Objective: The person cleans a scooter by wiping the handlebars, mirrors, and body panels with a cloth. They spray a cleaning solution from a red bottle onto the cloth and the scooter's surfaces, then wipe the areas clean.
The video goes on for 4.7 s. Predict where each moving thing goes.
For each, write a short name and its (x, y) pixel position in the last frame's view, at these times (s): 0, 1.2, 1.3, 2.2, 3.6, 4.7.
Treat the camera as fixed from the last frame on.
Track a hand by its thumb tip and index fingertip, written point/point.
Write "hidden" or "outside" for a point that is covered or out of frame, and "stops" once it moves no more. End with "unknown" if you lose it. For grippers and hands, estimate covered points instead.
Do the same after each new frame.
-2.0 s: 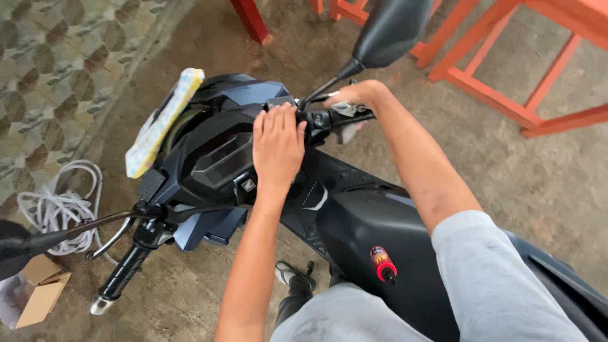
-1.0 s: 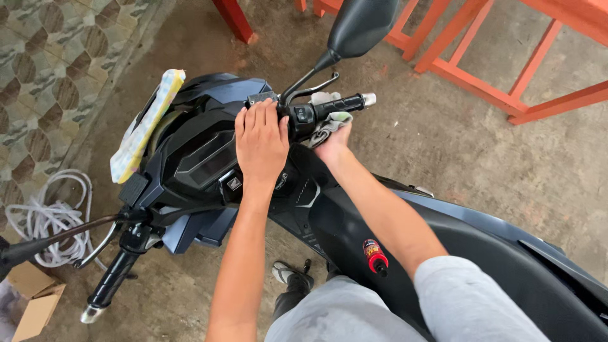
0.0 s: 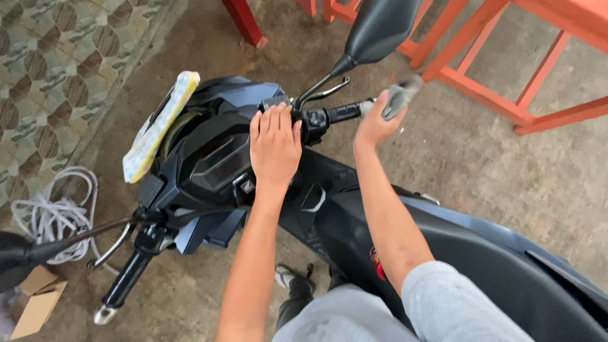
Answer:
gray cleaning cloth: (400, 97) (321, 153) (321, 148) (334, 146) (339, 159) (329, 152)
right hand: (391, 98)/(393, 98) (320, 129)/(302, 125) (323, 127)/(304, 123) (328, 147)/(322, 144) (329, 161)/(345, 154) (322, 149)/(324, 142)

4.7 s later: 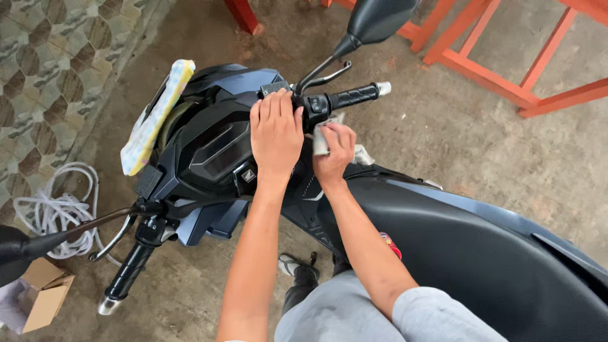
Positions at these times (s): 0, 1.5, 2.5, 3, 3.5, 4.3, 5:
gray cleaning cloth: (327, 139) (311, 149) (303, 167) hidden hidden (333, 95) (319, 96)
right hand: (320, 135)/(322, 128) (324, 138)/(320, 130) (317, 118)/(301, 108) (336, 118)/(320, 107) (329, 119)/(313, 109) (351, 97)/(339, 90) (326, 89)/(318, 84)

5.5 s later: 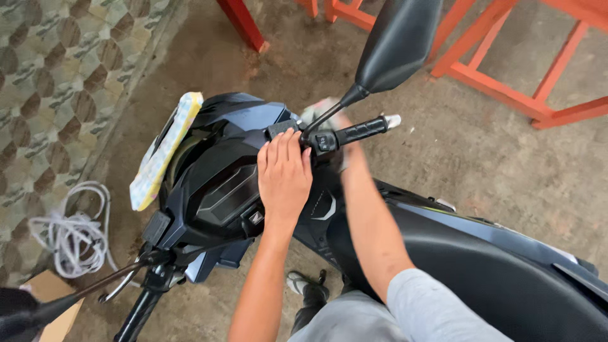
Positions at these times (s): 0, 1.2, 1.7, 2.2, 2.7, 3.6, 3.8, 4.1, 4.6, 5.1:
gray cleaning cloth: (323, 116) (336, 153) (290, 220) (252, 261) (195, 269) (295, 260) (325, 273) (359, 284) (311, 286) outside
red spray bottle: (394, 287) (394, 287) (394, 287) (394, 287) (394, 287) (394, 287) (394, 287) (394, 287) (377, 278) outside
left hand: (308, 150)/(297, 133) (305, 153)/(291, 136) (283, 245)/(272, 226) (247, 271)/(224, 259) (195, 272)/(181, 271) (280, 259)/(283, 248) (307, 265)/(312, 255) (344, 275)/(349, 265) (291, 277)/(296, 267) outside/(124, 338)
right hand: (335, 103)/(329, 102) (338, 120)/(321, 110) (300, 190)/(288, 186) (263, 248)/(258, 243) (284, 266)/(278, 260) (305, 276)/(303, 271) (346, 312)/(354, 313) (381, 293)/(423, 293) (365, 278)/(383, 257) outside/(147, 317)

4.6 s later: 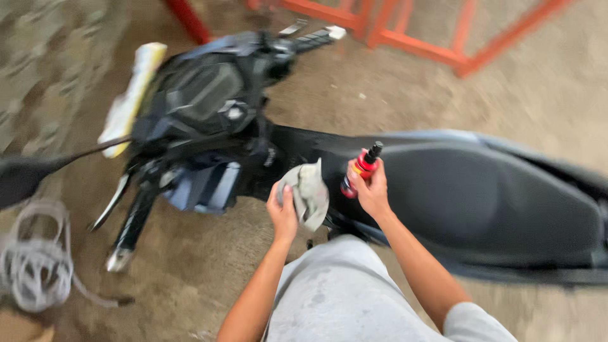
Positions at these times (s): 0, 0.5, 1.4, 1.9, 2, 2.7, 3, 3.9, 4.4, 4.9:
gray cleaning cloth: (307, 193) (171, 242) (133, 236) (149, 220) (151, 219) (191, 209) (270, 180) (364, 181) (323, 152) (224, 127)
red spray bottle: (361, 171) (202, 199) (71, 189) (88, 145) (66, 147) (179, 144) (306, 159) (401, 188) (401, 181) (401, 181)
left hand: (288, 187)/(290, 181) (135, 258)/(142, 241) (90, 224)/(103, 225) (105, 217)/(113, 207) (104, 216)/(113, 205) (154, 207)/(165, 206) (243, 167)/(251, 172) (346, 165)/(350, 173) (301, 151)/(313, 143) (99, 247)/(90, 210)
right hand: (351, 174)/(362, 153) (206, 208)/(182, 148) (96, 183)/(45, 166) (104, 149)/(53, 124) (83, 152)/(26, 123) (174, 153)/(169, 107) (293, 163)/(310, 136) (392, 187)/(414, 178) (322, 167)/(338, 128) (233, 135)/(239, 98)

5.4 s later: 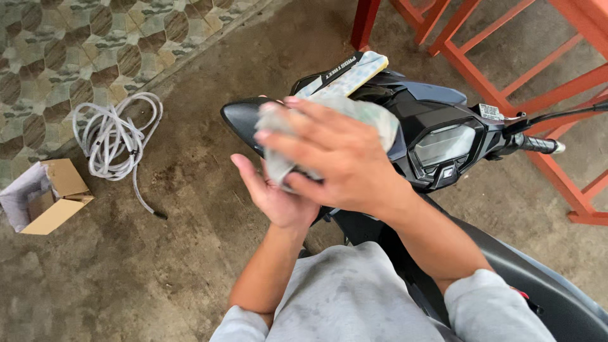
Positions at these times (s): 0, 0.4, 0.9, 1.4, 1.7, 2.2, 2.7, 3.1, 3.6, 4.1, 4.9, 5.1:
gray cleaning cloth: (318, 133) (321, 145) (313, 158) (264, 118) (345, 158) (265, 117) (364, 162) (373, 154) (273, 142) (303, 163) (258, 141) (287, 127)
left hand: (233, 158)/(274, 112) (246, 151)/(264, 107) (259, 167)/(279, 127) (254, 186)/(292, 132) (264, 165)/(272, 131) (246, 165)/(260, 130) (244, 151)/(262, 115) (238, 151)/(257, 114) (246, 161)/(271, 117) (256, 206)/(291, 156) (272, 211)/(274, 157) (268, 216)/(272, 156)
right hand: (300, 170)/(277, 134) (309, 177)/(286, 143) (317, 158)/(288, 125) (273, 138)/(239, 97) (340, 181)/(337, 131) (286, 142)/(270, 127) (364, 177)/(357, 156) (374, 159)/(364, 151) (268, 183)/(232, 140) (309, 196)/(279, 146) (282, 161)/(255, 114) (296, 156)/(275, 128)

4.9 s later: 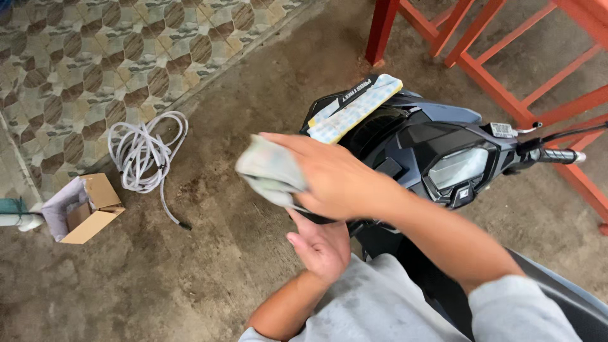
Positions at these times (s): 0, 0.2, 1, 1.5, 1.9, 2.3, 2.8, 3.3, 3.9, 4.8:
gray cleaning cloth: (272, 171) (299, 155) (260, 152) (342, 198) (289, 193) (273, 193) (328, 208) (302, 157) (407, 182) (381, 207)
left hand: (286, 237)/(287, 182) (282, 242)/(285, 182) (278, 242)/(291, 180) (279, 234)/(302, 181) (291, 231)/(289, 185) (280, 242)/(294, 183) (287, 235)/(311, 183) (285, 239)/(297, 181) (279, 234)/(291, 176) (280, 236)/(296, 180)
right hand: (295, 189)/(268, 146) (308, 183)/(287, 156) (286, 173)/(269, 152) (336, 220)/(318, 197) (310, 216)/(266, 183) (296, 205)/(249, 172) (331, 216)/(311, 170) (317, 180)/(288, 163) (382, 190)/(387, 166) (369, 203)/(376, 183)

